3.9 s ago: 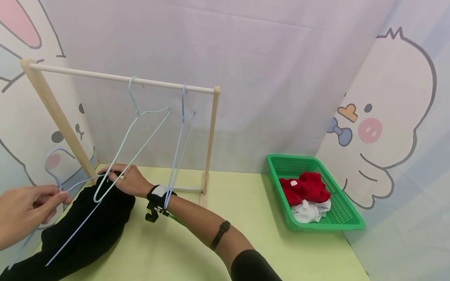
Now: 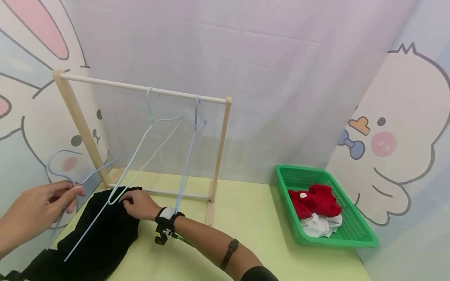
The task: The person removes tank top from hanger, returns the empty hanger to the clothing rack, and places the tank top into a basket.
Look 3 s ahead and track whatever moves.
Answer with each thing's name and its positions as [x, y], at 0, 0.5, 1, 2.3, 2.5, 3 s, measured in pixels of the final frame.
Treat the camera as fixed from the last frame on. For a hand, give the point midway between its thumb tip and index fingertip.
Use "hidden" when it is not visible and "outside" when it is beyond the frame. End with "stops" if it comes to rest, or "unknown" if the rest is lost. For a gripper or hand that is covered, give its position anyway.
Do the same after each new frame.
light blue wire hanger: [84, 201] [84, 199] [84, 198] [73, 176] [79, 167] [90, 144]
left hand: [83, 195] [86, 193] [87, 188] [75, 158] [80, 152] [93, 128]
right hand: [124, 202] [124, 206] [113, 221] [107, 231] [106, 236] [108, 241]

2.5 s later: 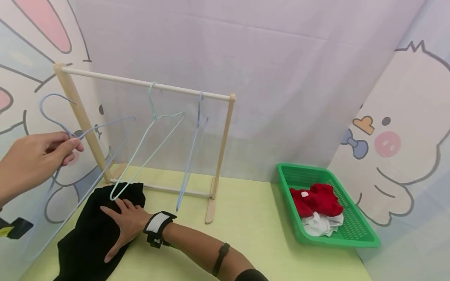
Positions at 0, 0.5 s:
light blue wire hanger: [82, 162] [93, 140]
left hand: [82, 147] [95, 124]

